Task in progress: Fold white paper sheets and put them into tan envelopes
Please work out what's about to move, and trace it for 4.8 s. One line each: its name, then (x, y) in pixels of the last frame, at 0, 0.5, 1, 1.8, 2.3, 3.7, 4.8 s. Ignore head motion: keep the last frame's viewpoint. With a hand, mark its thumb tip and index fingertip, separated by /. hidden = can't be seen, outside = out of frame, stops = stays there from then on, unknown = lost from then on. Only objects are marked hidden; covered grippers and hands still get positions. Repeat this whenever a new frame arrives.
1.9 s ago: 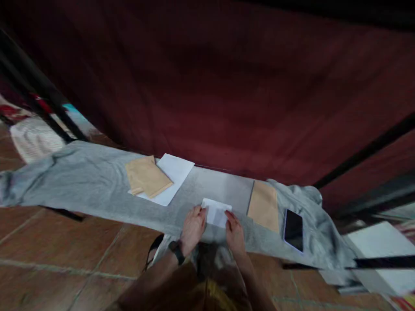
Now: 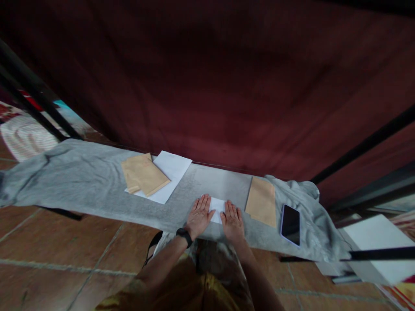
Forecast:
folded white paper: (216, 211) (213, 209) (212, 207) (214, 210) (212, 202) (210, 213) (207, 213)
left hand: (213, 212)/(211, 198) (220, 216)/(221, 205) (228, 210)/(230, 200) (217, 206)/(218, 201) (208, 209)/(213, 208) (207, 214)/(204, 200) (225, 228)/(227, 212)
right hand: (223, 215)/(226, 203) (224, 228)/(221, 216) (226, 232)/(221, 222) (228, 233)/(221, 223) (238, 224)/(234, 215) (210, 222)/(212, 210) (229, 230)/(223, 222)

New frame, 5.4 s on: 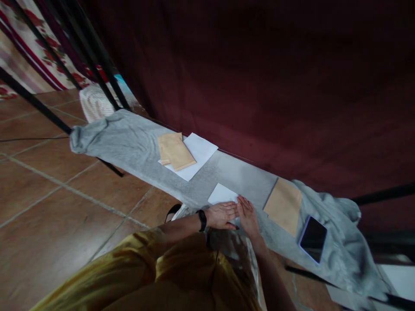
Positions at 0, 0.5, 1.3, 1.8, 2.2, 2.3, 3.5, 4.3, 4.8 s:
folded white paper: (224, 200) (226, 201) (228, 198) (232, 195) (232, 197) (231, 197) (227, 200) stops
left hand: (235, 231)/(242, 216) (222, 217)/(227, 206) (221, 193)/(218, 186) (226, 198)/(226, 193) (224, 197)/(222, 197) (224, 197)/(223, 197) (228, 207)/(225, 191) (219, 201)/(218, 188) (223, 194)/(226, 187)
right hand: (240, 208)/(235, 199) (234, 213)/(235, 201) (230, 210)/(228, 200) (238, 200)/(236, 198) unknown

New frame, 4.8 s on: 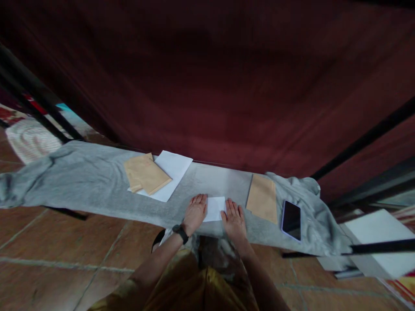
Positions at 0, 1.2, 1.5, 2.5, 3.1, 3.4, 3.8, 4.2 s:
left hand: (205, 206)/(207, 197) (207, 220)/(215, 215) (214, 215)/(216, 205) (199, 222)/(208, 216) (199, 203)/(196, 208) (202, 210)/(202, 209) (201, 208)/(201, 202) (201, 212)/(204, 204)
right hand: (224, 214)/(227, 202) (236, 211)/(234, 202) (219, 210)/(217, 201) (234, 213)/(229, 205) (227, 214)/(225, 212) (227, 209)/(228, 211) (224, 212)/(227, 213) (225, 214)/(226, 216)

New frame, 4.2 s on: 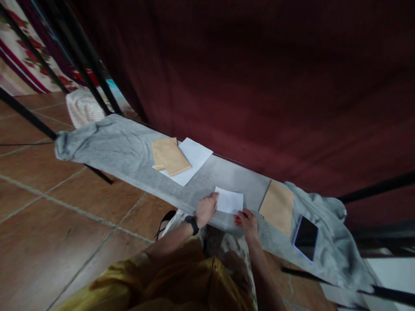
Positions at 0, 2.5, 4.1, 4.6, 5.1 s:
tan envelope: (173, 158) (199, 190) (203, 230) (206, 238) (207, 239)
left hand: (214, 203)/(218, 196) (206, 218)/(214, 214) (201, 242)/(221, 229) (203, 249)/(224, 238) (199, 247)/(224, 240)
right hand: (238, 211)/(238, 213) (210, 204)/(205, 200) unknown

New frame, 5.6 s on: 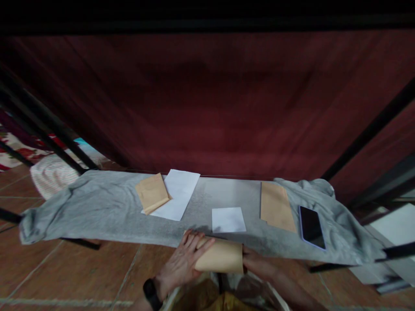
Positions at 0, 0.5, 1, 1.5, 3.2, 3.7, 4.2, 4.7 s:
tan envelope: (213, 253) (207, 234) (192, 219) (191, 223) (206, 223) (207, 223) (210, 218) (209, 210)
left hand: (198, 268)/(213, 242) (202, 249)/(208, 219) (189, 233)/(188, 207) (188, 236)/(190, 210) (201, 236)/(205, 208) (203, 236)/(206, 209) (206, 232)/(203, 207) (216, 231)/(214, 233)
right hand: (228, 247)/(223, 247) (226, 226)/(221, 224) (237, 215)/(232, 208) (238, 223)/(242, 215) unknown

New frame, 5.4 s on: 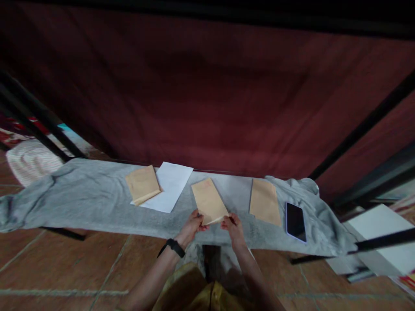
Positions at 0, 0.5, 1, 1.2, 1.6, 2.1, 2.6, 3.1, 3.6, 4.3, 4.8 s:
right hand: (225, 215)/(224, 217) (218, 222)/(211, 214) (217, 222)/(211, 215) (216, 222)/(211, 215) (218, 222)/(212, 216) (222, 222)/(217, 219) (217, 218)/(212, 215) (209, 199)/(208, 189) (212, 209)/(208, 199) (211, 200)/(207, 191) (211, 207)/(206, 198)

